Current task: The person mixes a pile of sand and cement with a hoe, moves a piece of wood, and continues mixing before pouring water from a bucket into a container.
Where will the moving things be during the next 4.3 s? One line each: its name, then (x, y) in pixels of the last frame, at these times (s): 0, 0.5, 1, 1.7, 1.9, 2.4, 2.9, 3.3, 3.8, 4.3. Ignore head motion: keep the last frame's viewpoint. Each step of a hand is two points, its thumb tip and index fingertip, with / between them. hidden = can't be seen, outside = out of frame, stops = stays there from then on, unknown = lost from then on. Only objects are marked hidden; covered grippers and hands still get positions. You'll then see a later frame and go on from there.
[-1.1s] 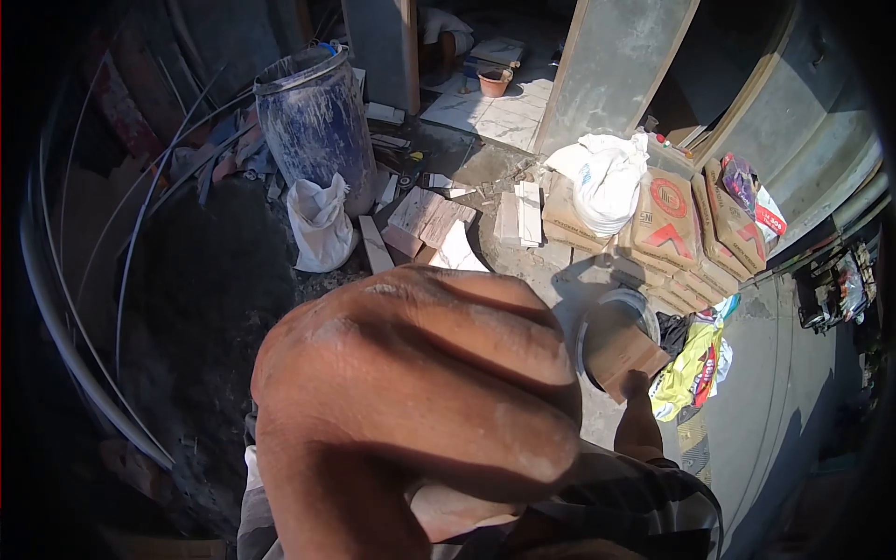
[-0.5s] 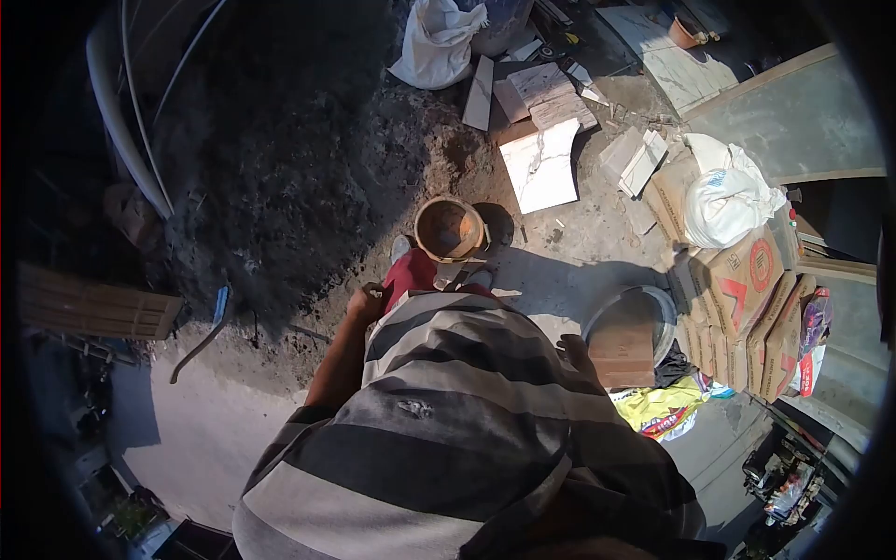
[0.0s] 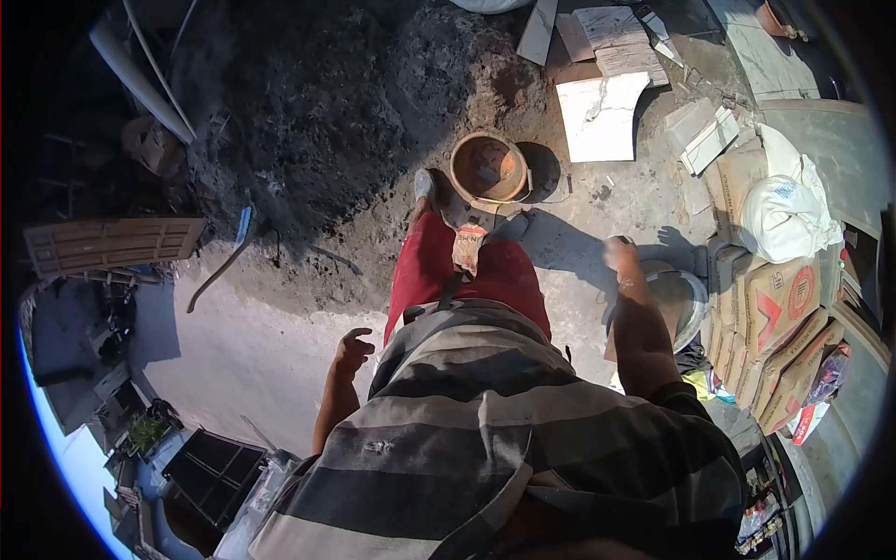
orange plastic bucket with wire handle: (489, 169) (488, 168) (503, 166) (462, 166) (459, 108) outside hidden hidden hidden hidden
left hand: (368, 346)/(368, 333) (336, 441)/(332, 429) (275, 347)/(277, 333) (240, 192)/(244, 186) (242, 183)/(244, 180) (287, 87)/(291, 87) unknown
right hand: (609, 239)/(609, 241) (526, 198)/(543, 196) (520, 156)/(520, 162) (571, 168)/(573, 173) (570, 80)/(563, 93) outside unknown

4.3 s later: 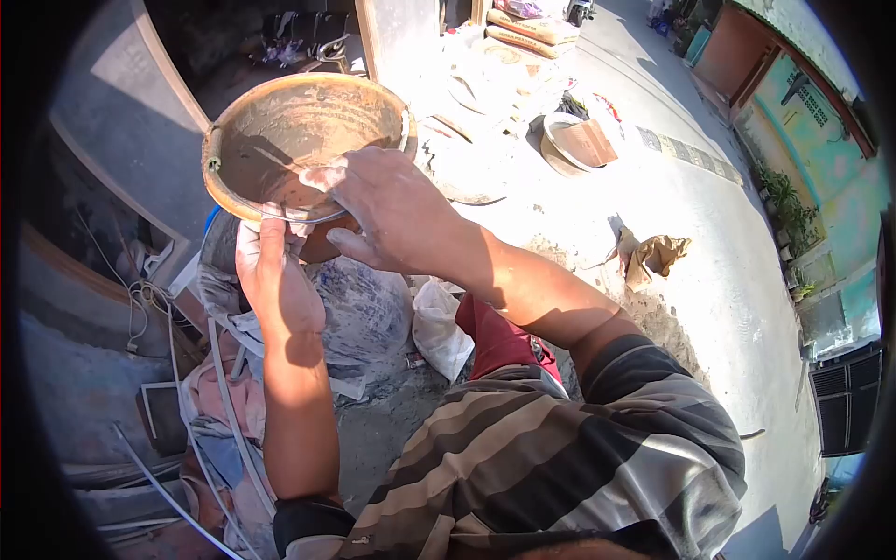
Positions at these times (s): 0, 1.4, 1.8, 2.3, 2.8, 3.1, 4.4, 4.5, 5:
orange plastic bucket with wire handle: (304, 151) (293, 261) (319, 268) (318, 270) (320, 272) (312, 276) (263, 263) (256, 261) (217, 209)
left hand: (268, 206)/(275, 185) (212, 293)/(202, 309) (212, 291)/(202, 305) (214, 290)/(203, 301) (215, 289)/(203, 300) (216, 288)/(205, 299) (214, 287)/(207, 298) (214, 287)/(207, 300) (209, 294)/(201, 305)
right hand: (339, 233)/(320, 174) (278, 222)/(290, 219) (304, 252)/(306, 247) (294, 256)/(304, 255) (298, 247)/(306, 254) (283, 244)/(291, 242) (234, 248)/(257, 248) (223, 237)/(244, 238) (181, 120)/(181, 94)

